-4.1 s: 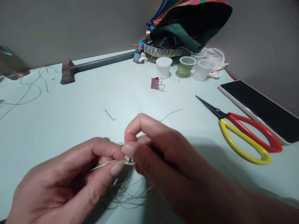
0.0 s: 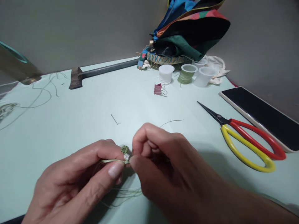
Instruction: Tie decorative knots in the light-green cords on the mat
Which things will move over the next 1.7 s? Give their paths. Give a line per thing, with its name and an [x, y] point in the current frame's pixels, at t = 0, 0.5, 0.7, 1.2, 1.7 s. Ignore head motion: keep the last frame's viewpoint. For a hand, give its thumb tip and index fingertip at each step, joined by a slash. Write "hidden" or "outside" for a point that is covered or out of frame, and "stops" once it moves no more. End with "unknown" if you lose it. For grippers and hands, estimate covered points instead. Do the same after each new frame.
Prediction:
right hand: [132, 159]/[135, 169] [134, 171]/[150, 187] [131, 173]/[149, 187] [129, 179]/[156, 192] [129, 152]/[129, 161]

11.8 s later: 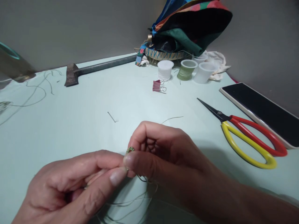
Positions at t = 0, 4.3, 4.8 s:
right hand: [119, 158]/[135, 165] [127, 158]/[136, 163] [125, 157]/[137, 165]

